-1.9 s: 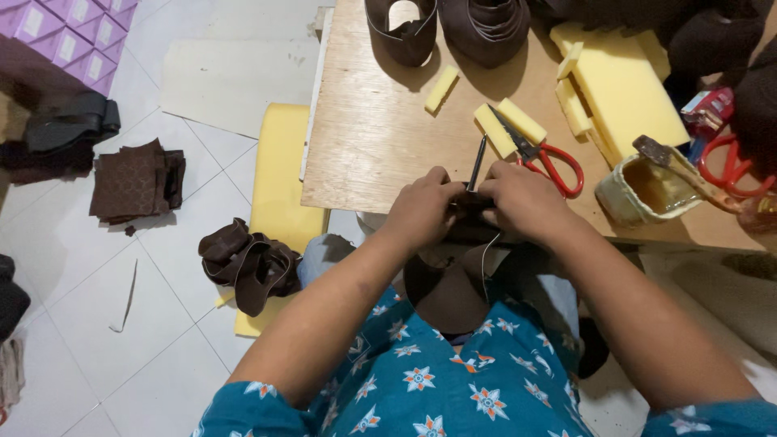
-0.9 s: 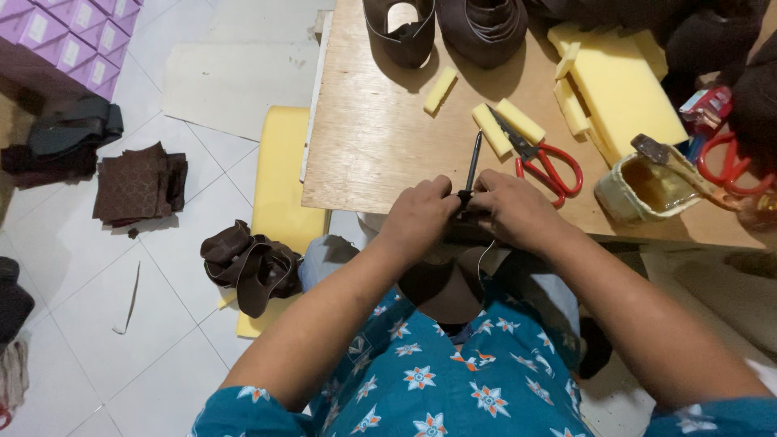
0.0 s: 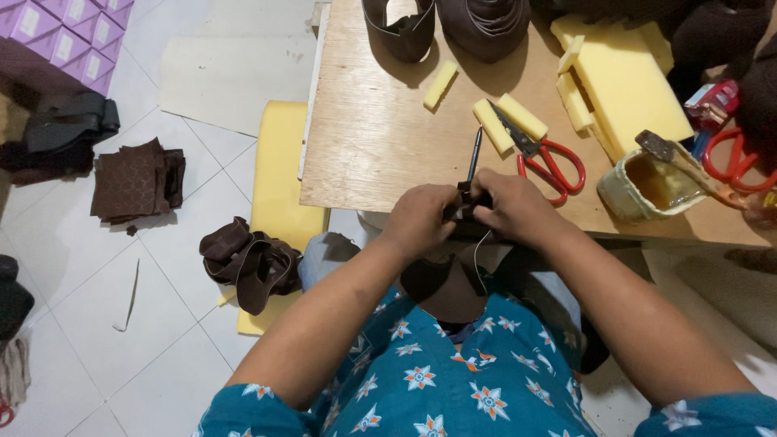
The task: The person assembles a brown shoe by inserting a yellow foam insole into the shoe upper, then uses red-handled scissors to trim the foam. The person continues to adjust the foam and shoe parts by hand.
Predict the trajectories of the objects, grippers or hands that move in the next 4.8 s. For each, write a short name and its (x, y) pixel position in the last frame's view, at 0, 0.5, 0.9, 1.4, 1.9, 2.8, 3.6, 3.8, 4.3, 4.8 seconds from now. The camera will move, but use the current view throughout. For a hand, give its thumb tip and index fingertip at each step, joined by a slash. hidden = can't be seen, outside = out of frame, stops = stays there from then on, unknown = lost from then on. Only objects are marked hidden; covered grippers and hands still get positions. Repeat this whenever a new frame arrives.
left hand: (452, 222)/(453, 204) (444, 208)/(444, 181) (435, 197)/(438, 175) (443, 201)/(444, 189) (442, 203)/(450, 189) (449, 209)/(450, 195) (448, 210)/(445, 201) (445, 208)/(447, 195) (444, 200)/(447, 190) (433, 193)/(434, 191)
right hand: (477, 212)/(479, 194) (476, 209)/(469, 195) (485, 210)/(487, 190) (482, 208)/(470, 200) (478, 227)/(466, 215) (488, 218)/(480, 195) (469, 213)/(471, 208) (466, 208)/(472, 204) (470, 210)/(476, 200) (466, 194)/(455, 185)

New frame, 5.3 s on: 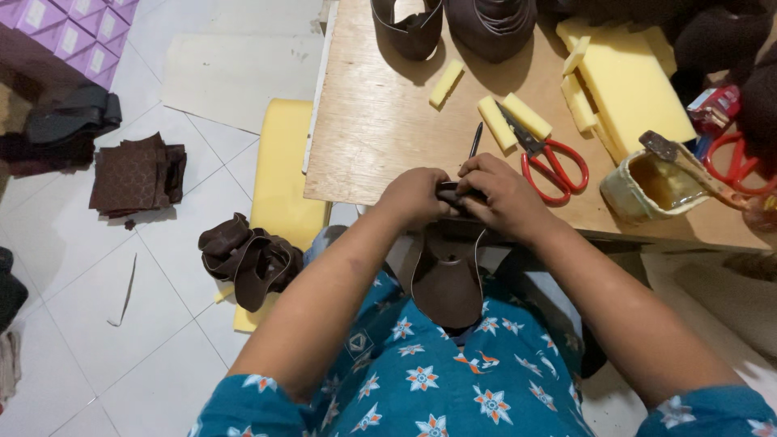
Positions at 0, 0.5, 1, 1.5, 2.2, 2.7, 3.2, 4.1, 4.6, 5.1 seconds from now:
brown leather shoe upper: (448, 252) (448, 250) (446, 249) (448, 255) (450, 253) (449, 250) (452, 249) (455, 245) (454, 245) (442, 166)
left hand: (451, 215)/(444, 189) (443, 205)/(443, 189) (444, 217)/(440, 188) (443, 212)/(443, 191) (443, 217)/(462, 186) (441, 217)/(454, 198) (447, 215)/(455, 193) (442, 197)/(445, 171) (435, 191)/(436, 171) (440, 185)/(434, 147)
right hand: (465, 204)/(465, 192) (467, 210)/(460, 199) (462, 210)/(452, 192) (467, 215)/(452, 208) (474, 212)/(453, 193) (476, 214)/(467, 194) (474, 210)/(465, 194) (472, 195)/(476, 175) (465, 193)/(458, 178) (478, 166)/(483, 161)

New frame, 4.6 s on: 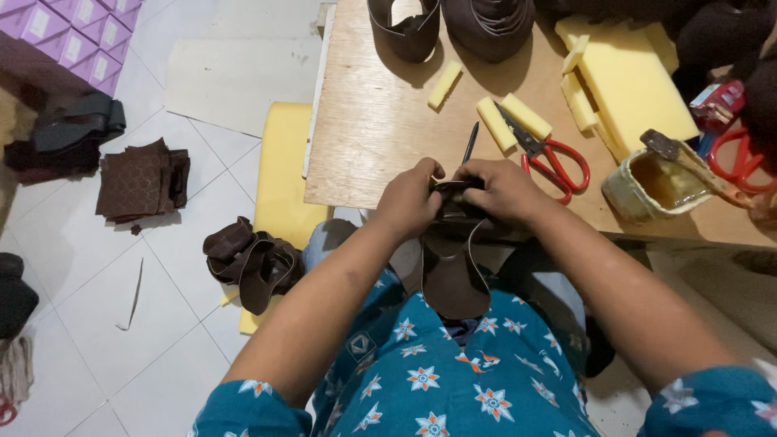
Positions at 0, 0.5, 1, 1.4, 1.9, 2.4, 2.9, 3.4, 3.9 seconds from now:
brown leather shoe upper: (455, 248) (441, 169) (467, 134) (467, 155) (475, 136) (458, 143) (464, 145) (464, 166) (444, 210)
left hand: (435, 194)/(435, 174) (439, 189)/(433, 151) (403, 166)/(402, 152) (441, 165)/(433, 153) (423, 194)/(428, 161) (430, 177)/(426, 180) (414, 186)/(438, 193) (408, 195)/(407, 194) (417, 183)/(416, 174)
right hand: (465, 195)/(458, 180) (477, 169)/(483, 163) (494, 145)/(493, 136) (488, 159)/(474, 150) (470, 177)/(462, 169) (470, 181)/(470, 166) (469, 193)/(463, 193) (475, 195)/(475, 192) (493, 203)/(479, 189)

